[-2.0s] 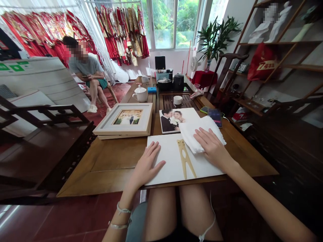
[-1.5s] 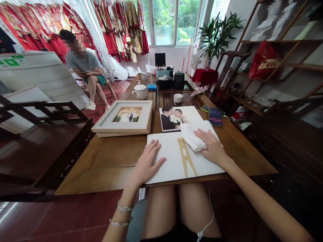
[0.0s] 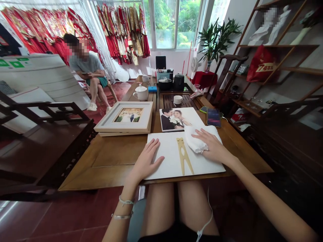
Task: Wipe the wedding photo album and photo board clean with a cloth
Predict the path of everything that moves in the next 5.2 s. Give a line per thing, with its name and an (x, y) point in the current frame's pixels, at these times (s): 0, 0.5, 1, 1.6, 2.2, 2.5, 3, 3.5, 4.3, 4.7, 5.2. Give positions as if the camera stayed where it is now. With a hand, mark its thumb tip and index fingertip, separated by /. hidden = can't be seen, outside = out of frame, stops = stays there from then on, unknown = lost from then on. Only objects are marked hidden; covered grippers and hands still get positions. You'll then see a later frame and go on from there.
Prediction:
white folded cloth: (202, 138) (212, 168) (200, 138) (204, 140) (192, 162) (191, 136) (185, 167) (175, 169) (163, 138) (181, 137) (181, 170)
left hand: (163, 156)/(162, 142) (163, 157)/(162, 142) (163, 157)/(162, 142) (163, 157)/(161, 142) (163, 157)/(162, 142) (163, 156)/(162, 142) (158, 152)/(161, 142) (157, 152)/(161, 142) stops
right hand: (205, 150)/(192, 137) (225, 185)/(199, 163) (201, 146)/(194, 132) (204, 151)/(192, 135) (204, 179)/(180, 158) (188, 148)/(178, 133) (185, 187)/(168, 162) (160, 192)/(158, 162) (157, 138)/(154, 140) (181, 141)/(174, 138) (174, 194)/(161, 165)

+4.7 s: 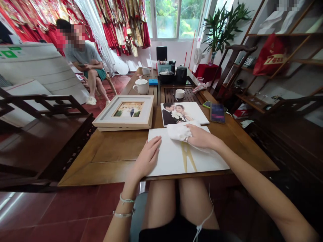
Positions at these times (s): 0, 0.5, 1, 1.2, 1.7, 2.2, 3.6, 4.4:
white folded cloth: (184, 133) (184, 167) (182, 144) (182, 165) (181, 136) (190, 150) (220, 170) (214, 135)
right hand: (184, 138)/(176, 134) (177, 192)/(163, 163) (173, 162)/(166, 142) (177, 188)/(163, 161) (175, 152)/(167, 135) (198, 164)/(181, 145) (232, 188)/(205, 164) (214, 141)/(206, 131)

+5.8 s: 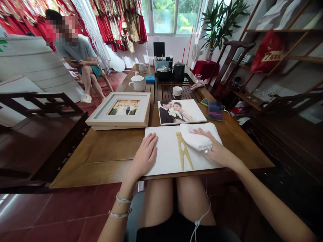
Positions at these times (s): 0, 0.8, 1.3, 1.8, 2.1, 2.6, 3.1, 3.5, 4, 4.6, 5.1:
white folded cloth: (200, 136) (196, 135) (189, 152) (189, 132) (184, 148) (180, 131) (166, 127) (176, 131) (179, 171) (178, 152) (181, 148)
right hand: (200, 147)/(190, 132) (196, 144)/(188, 132) (193, 164)/(182, 146) (184, 144)/(176, 129) (188, 165)/(168, 148) (177, 136)/(174, 133) (157, 124)/(158, 127) (173, 139)/(167, 130) (170, 194)/(158, 162) (165, 170)/(162, 145) (179, 165)/(166, 145)

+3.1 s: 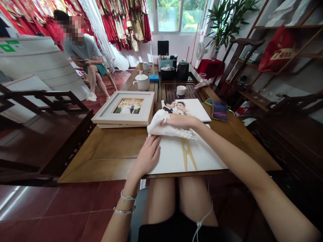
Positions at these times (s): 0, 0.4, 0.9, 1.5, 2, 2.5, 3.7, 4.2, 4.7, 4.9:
white folded cloth: (170, 126) (180, 131) (182, 171) (182, 152) (185, 148) (188, 157) (208, 147) (209, 146) (211, 144) (208, 132)
right hand: (161, 123)/(162, 127) (177, 139)/(170, 130) (173, 194)/(162, 161) (169, 169)/(166, 145) (182, 165)/(170, 144) (195, 179)/(173, 156) (212, 161)/(198, 143) (211, 161)/(201, 143) (209, 155)/(198, 140) (206, 140)/(199, 125)

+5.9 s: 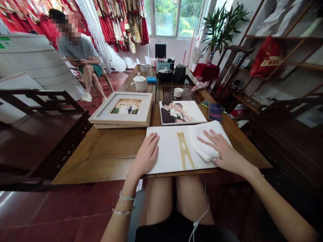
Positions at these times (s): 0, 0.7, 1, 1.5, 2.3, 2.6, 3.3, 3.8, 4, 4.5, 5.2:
white folded cloth: (208, 141) (199, 132) (199, 146) (195, 134) (182, 140) (180, 129) (179, 159) (178, 168) (180, 149) (166, 129) (203, 131)
right hand: (216, 157)/(199, 139) (196, 144)/(188, 129) (196, 161)/(184, 141) (196, 142)/(189, 130) (188, 154)/(177, 138) (179, 138)/(174, 129) (168, 179)/(165, 158) (167, 189)/(162, 168) (173, 155)/(167, 145) (161, 127)/(157, 128) (199, 129)/(193, 127)

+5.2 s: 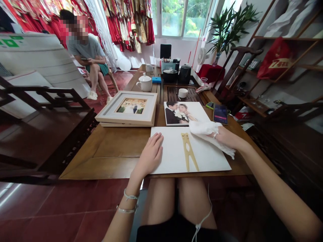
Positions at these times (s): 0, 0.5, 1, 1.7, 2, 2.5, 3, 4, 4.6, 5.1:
white folded cloth: (208, 132) (196, 157) (191, 151) (184, 161) (185, 155) (189, 152) (195, 139) (209, 133) (211, 142) (197, 157)
right hand: (205, 131)/(198, 129) (201, 170)/(186, 149) (181, 169)/(172, 148) (172, 182)/(166, 155) (183, 175)/(169, 152) (190, 172)/(173, 151) (197, 150)/(186, 136) (205, 145)/(197, 131) (212, 152)/(202, 138) (198, 175)/(180, 154)

